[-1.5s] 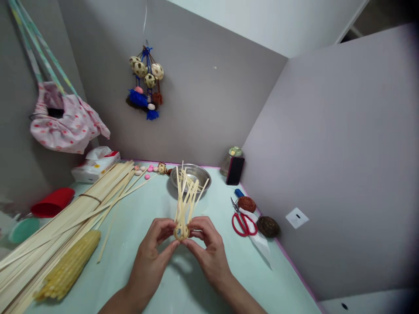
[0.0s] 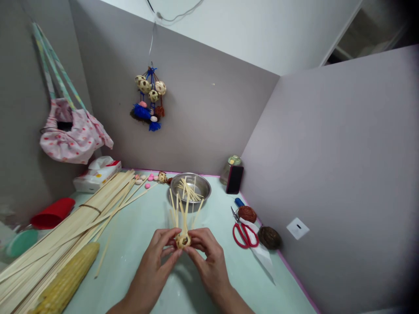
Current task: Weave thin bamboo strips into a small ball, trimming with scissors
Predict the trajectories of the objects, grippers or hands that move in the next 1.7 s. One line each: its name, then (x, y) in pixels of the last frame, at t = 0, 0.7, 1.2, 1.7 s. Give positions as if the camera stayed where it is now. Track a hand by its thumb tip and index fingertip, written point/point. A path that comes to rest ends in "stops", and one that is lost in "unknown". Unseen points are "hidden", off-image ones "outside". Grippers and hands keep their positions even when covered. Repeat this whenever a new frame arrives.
left hand: (180, 246)/(183, 231) (181, 248)/(181, 241) (183, 244)/(185, 244) (182, 248)/(186, 242)
right hand: (186, 247)/(186, 237) (188, 249)/(192, 237) (185, 257)/(186, 235) (187, 250)/(188, 237)

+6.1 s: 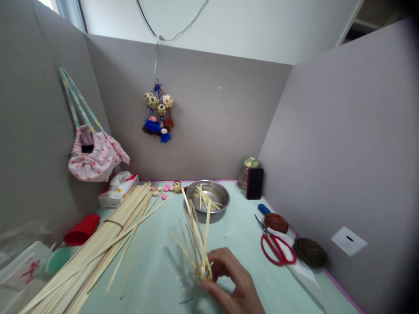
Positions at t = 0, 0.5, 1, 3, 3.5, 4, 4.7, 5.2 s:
woven bamboo ball with protruding strips: (204, 272) (204, 269) (205, 269) (198, 277) (197, 277) (196, 278) (199, 272) (198, 279)
yellow corn cob: hidden hidden (125, 184) (111, 186) stops
right hand: (207, 280)/(206, 266) (208, 278)/(206, 266) (206, 279)/(206, 264) (199, 293)/(199, 273) (199, 294)/(199, 274) (202, 295)/(202, 266) (201, 285)/(202, 270) (199, 289)/(202, 279)

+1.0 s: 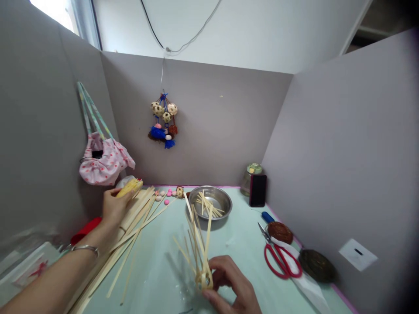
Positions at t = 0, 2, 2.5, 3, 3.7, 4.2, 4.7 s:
woven bamboo ball with protruding strips: (204, 278) (197, 286) (197, 287) (195, 287) (198, 281) (197, 288) (191, 279)
yellow corn cob: (129, 189) (116, 192) stops
right hand: (205, 289)/(205, 273) (198, 303)/(198, 283) (198, 304)/(198, 283) (200, 305)/(201, 275) (200, 295)/(202, 280) (198, 299)/(201, 289) (204, 296)/(208, 271)

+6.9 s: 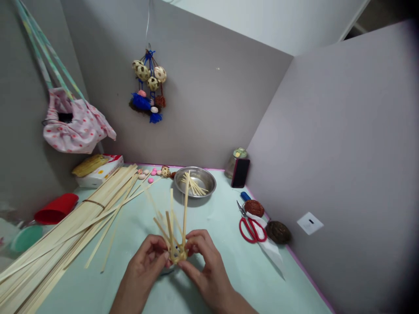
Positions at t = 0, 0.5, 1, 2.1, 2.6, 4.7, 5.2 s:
woven bamboo ball with protruding strips: (177, 253) (180, 248) (179, 252) (170, 246) (177, 250) (167, 246) (170, 246)
left hand: (169, 247)/(165, 250) (172, 254)/(174, 243) (174, 257)/(174, 254) (169, 243)/(170, 234) (176, 255)/(176, 243) (165, 241)/(164, 237) (166, 243)/(164, 233)
right hand: (180, 262)/(183, 254) (179, 260)/(182, 248) (178, 262)/(182, 252) (184, 260)/(180, 247) (177, 264)/(184, 244) unknown

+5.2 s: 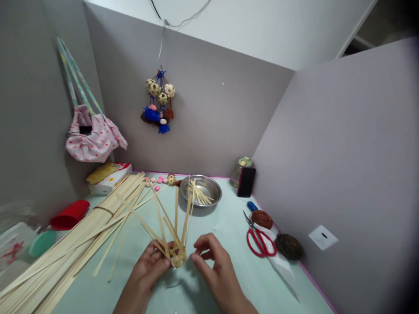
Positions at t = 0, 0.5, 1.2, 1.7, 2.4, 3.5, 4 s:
woven bamboo ball with protruding strips: (177, 256) (180, 263) (177, 260) (173, 262) (180, 260) (175, 264) (173, 265)
left hand: (174, 252)/(171, 242) (178, 256)/(176, 253) (177, 259)/(169, 264) (178, 267)/(171, 256) (178, 260)/(177, 251) (184, 275)/(176, 251) (177, 261)/(175, 249)
right hand: (187, 259)/(191, 255) (186, 263)/(185, 247) (182, 263)/(185, 254) (191, 256)/(188, 264) (190, 282)/(175, 277) (185, 274)/(176, 272) (182, 274)/(175, 268)

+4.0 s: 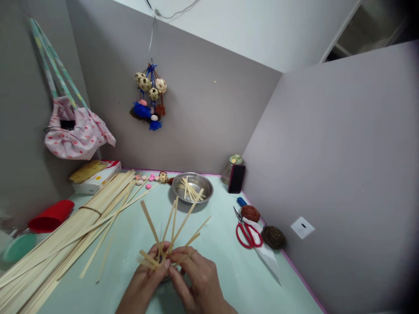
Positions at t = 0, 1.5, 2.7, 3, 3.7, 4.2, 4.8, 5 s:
woven bamboo ball with protruding strips: (165, 261) (151, 251) (157, 271) (157, 270) (164, 264) (165, 249) stops
red-handled scissors: (247, 230) (218, 275) (234, 258) (228, 259) stops
left hand: (169, 257)/(167, 246) (163, 245)/(157, 249) (169, 247)/(165, 246) (164, 247)/(165, 245) (171, 265)/(174, 241) (170, 259)/(164, 243) (171, 258)/(170, 241) (172, 257)/(170, 239)
right hand: (174, 269)/(166, 264) (210, 303)/(206, 258) (205, 257)/(192, 245) (173, 260)/(165, 252) (177, 243)/(171, 234) (178, 242)/(172, 245) (182, 239)/(176, 243) (183, 237)/(177, 241)

